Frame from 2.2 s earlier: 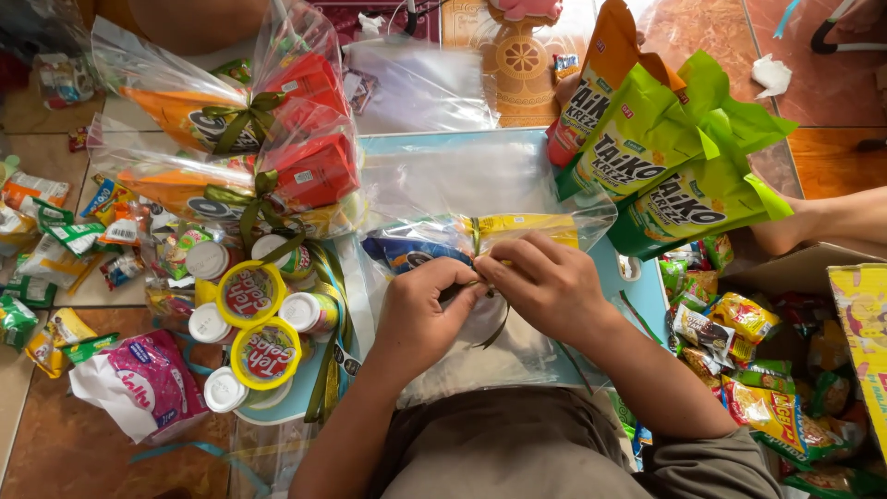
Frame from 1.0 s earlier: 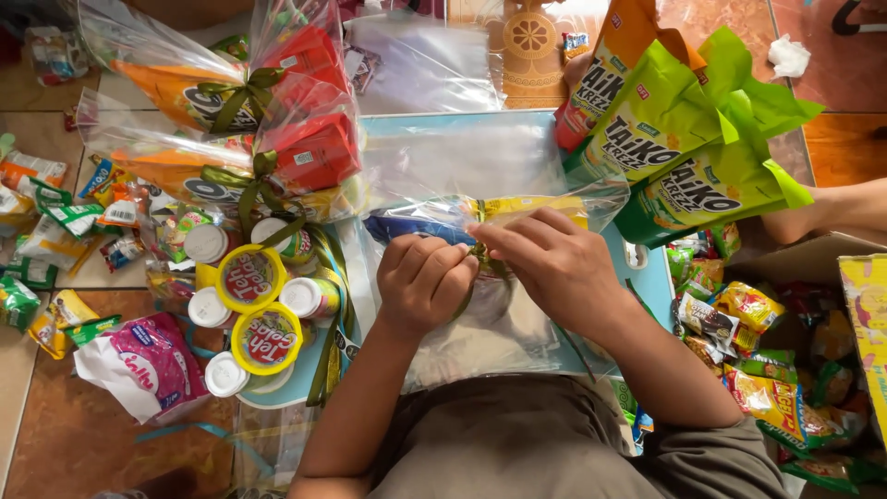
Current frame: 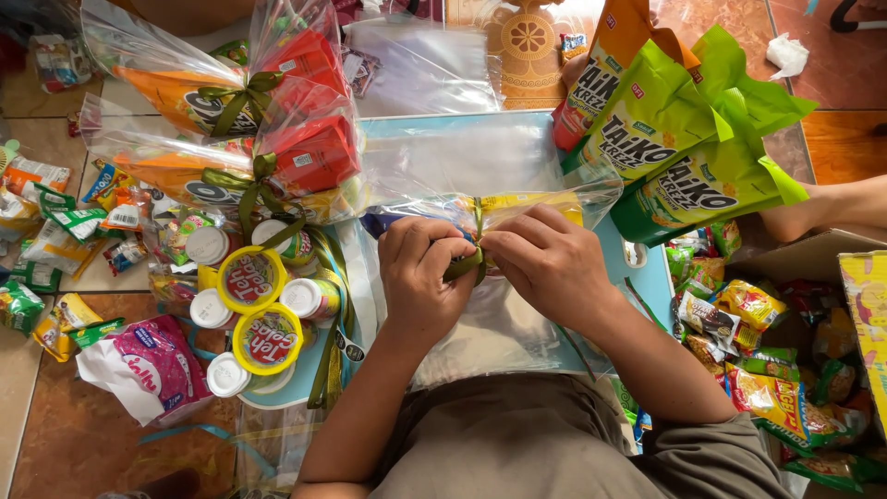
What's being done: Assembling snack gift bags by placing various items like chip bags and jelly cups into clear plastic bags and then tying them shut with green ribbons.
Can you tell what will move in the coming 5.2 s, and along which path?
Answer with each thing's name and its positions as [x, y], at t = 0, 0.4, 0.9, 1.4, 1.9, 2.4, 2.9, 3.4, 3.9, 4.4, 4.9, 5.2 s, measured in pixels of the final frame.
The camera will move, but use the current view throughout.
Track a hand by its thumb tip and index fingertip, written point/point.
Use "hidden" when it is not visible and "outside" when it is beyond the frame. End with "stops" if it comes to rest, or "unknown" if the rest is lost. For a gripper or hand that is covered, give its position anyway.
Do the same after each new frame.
olive green ribbon: [474, 255] [475, 254] [487, 245] [486, 248] [486, 248] [486, 248] [491, 250] [500, 251] [497, 251] [493, 248] stops
left hand: [482, 241]/[473, 253] [486, 254]/[475, 253] [449, 232]/[447, 239] [402, 251]/[437, 234] [456, 275]/[466, 278] [473, 300]/[446, 299] [512, 254]/[509, 263] [522, 250]/[508, 253] [512, 255]/[504, 261] [509, 256]/[503, 258] [507, 264]/[500, 263] [512, 259]/[501, 258]
right hand: [492, 239]/[482, 242] [494, 237]/[482, 240] [528, 238]/[535, 252] [528, 257]/[538, 230] [502, 267]/[512, 275] [507, 291]/[513, 294] [538, 254]/[536, 250] [535, 251]/[519, 253] [531, 249]/[512, 256] [545, 248]/[521, 250] [529, 250]/[507, 252] [531, 250]/[511, 250]

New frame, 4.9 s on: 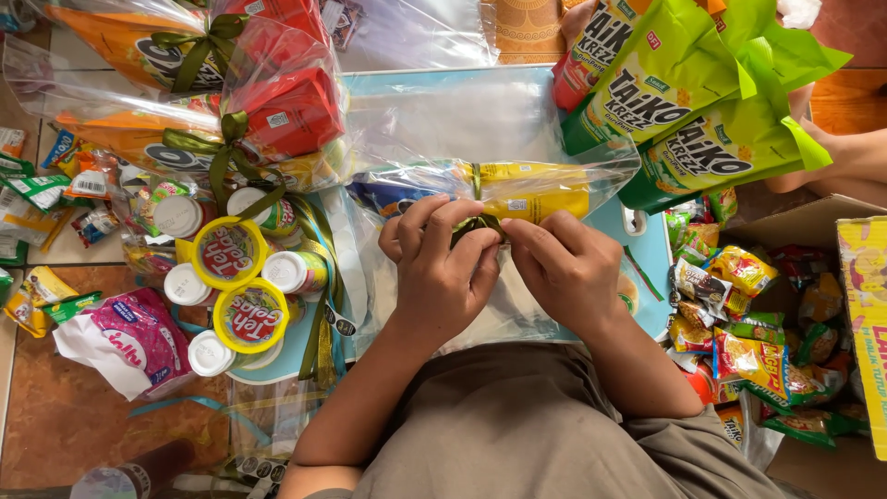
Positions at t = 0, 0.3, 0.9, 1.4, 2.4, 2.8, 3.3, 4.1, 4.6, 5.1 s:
olive green ribbon: [484, 222] [482, 220] [479, 221] [476, 223] [475, 219] [474, 221] [474, 219] [473, 222] [469, 222] [466, 228]
left hand: [503, 239]/[496, 238] [508, 233]/[498, 232] [440, 229]/[468, 212] [448, 232]/[441, 218] [468, 221]/[473, 205] [465, 219]/[477, 204] [460, 216]/[478, 203] [461, 222]/[480, 206] [461, 226]/[472, 204] [450, 234]/[441, 224]
right hand: [527, 224]/[503, 226] [529, 223]/[508, 224] [512, 225]/[515, 208] [507, 232]/[508, 207] [487, 203]/[482, 208] [493, 213]/[486, 223] [488, 214]/[483, 219] [483, 218]/[482, 222] stops

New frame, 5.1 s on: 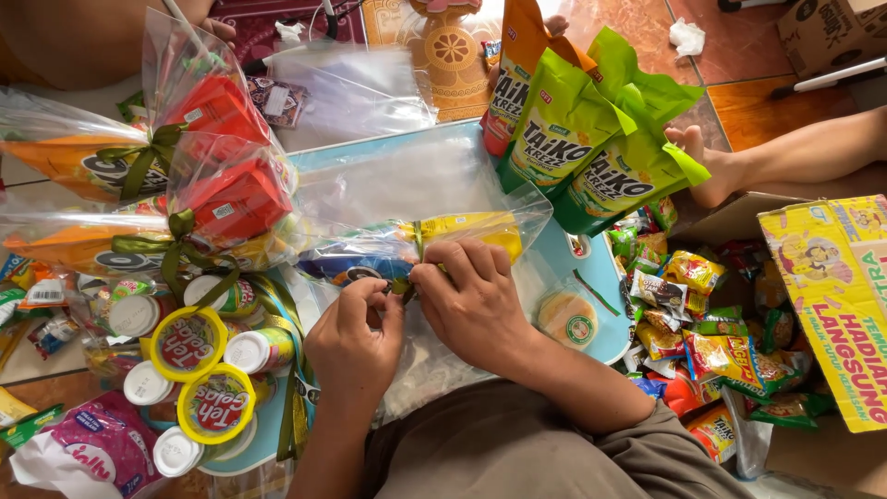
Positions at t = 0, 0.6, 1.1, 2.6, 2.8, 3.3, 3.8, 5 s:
left hand: [394, 290]/[382, 284] [408, 297]/[415, 298] [414, 305]/[411, 289] [395, 301]/[399, 294] [392, 300]/[393, 280] [388, 302]/[390, 281] [390, 301]/[394, 285] [399, 310]/[393, 271]
right hand: [415, 272]/[413, 276] [419, 271]/[417, 275] [420, 277]/[419, 273] [416, 287]/[403, 283] [417, 289]/[405, 285] [423, 307]/[400, 290] [426, 312]/[400, 292] [492, 275]/[472, 248]

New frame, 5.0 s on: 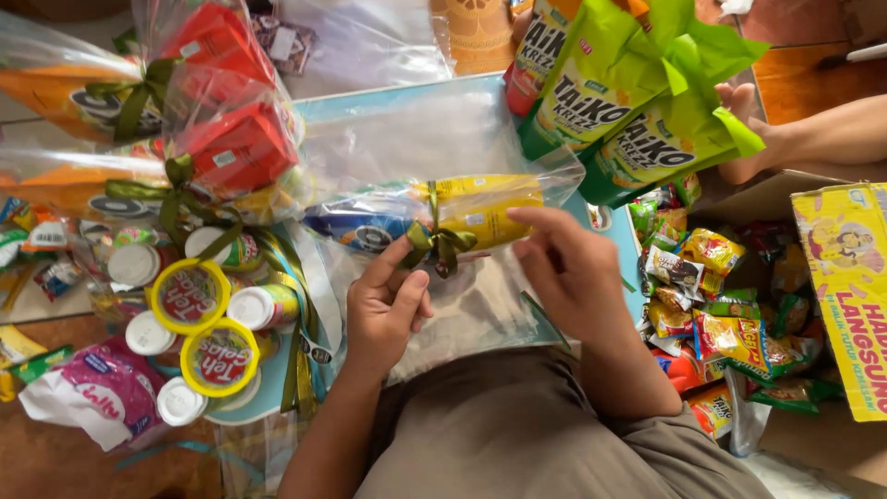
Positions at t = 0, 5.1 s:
right hand: [523, 244]/[506, 214] [437, 332]/[432, 333]

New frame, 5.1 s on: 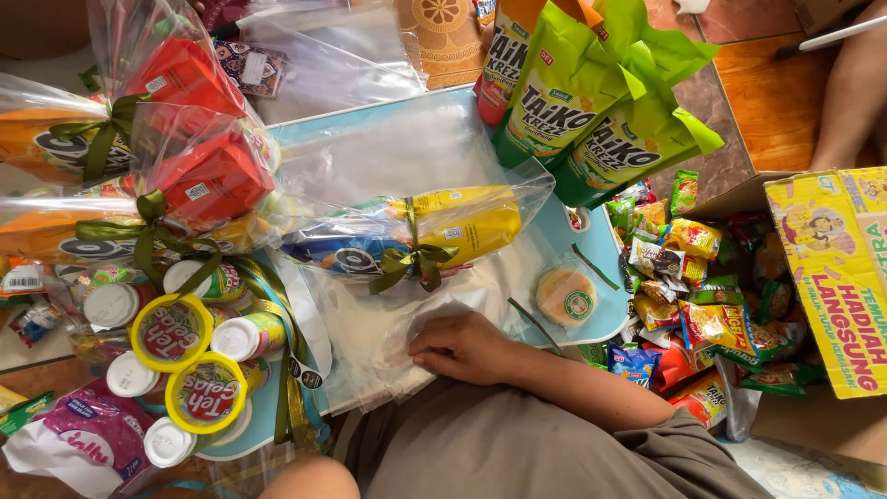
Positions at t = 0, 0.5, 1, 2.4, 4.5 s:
right hand: [415, 355]/[410, 356] [413, 354]/[408, 356] [414, 372]/[410, 368] [834, 212]/[842, 213] unknown

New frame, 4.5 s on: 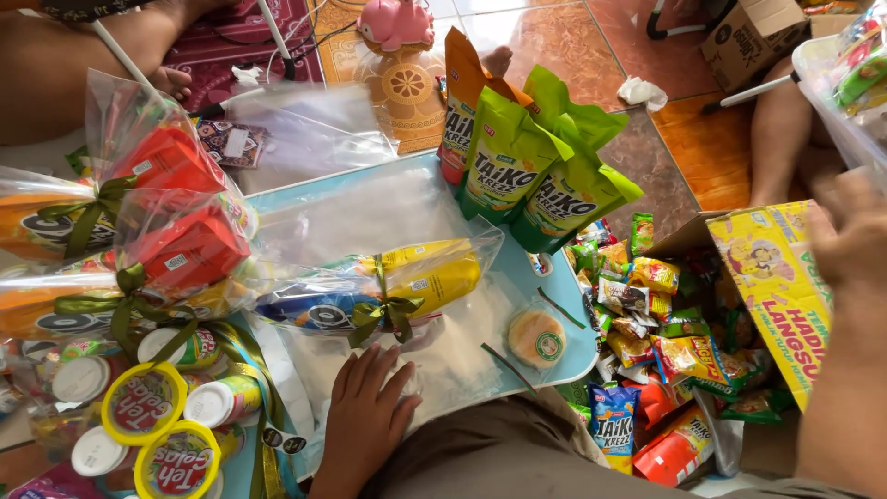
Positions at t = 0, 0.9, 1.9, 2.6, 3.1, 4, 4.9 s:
olive green ribbon: [384, 309] [384, 309] [387, 328] [385, 318] stops
left hand: [418, 401]/[408, 370] [354, 341]/[344, 319] [346, 339]/[331, 300] [335, 330]/[342, 323] [333, 323]/[342, 318] [331, 320]/[338, 318] [339, 319]/[341, 322]

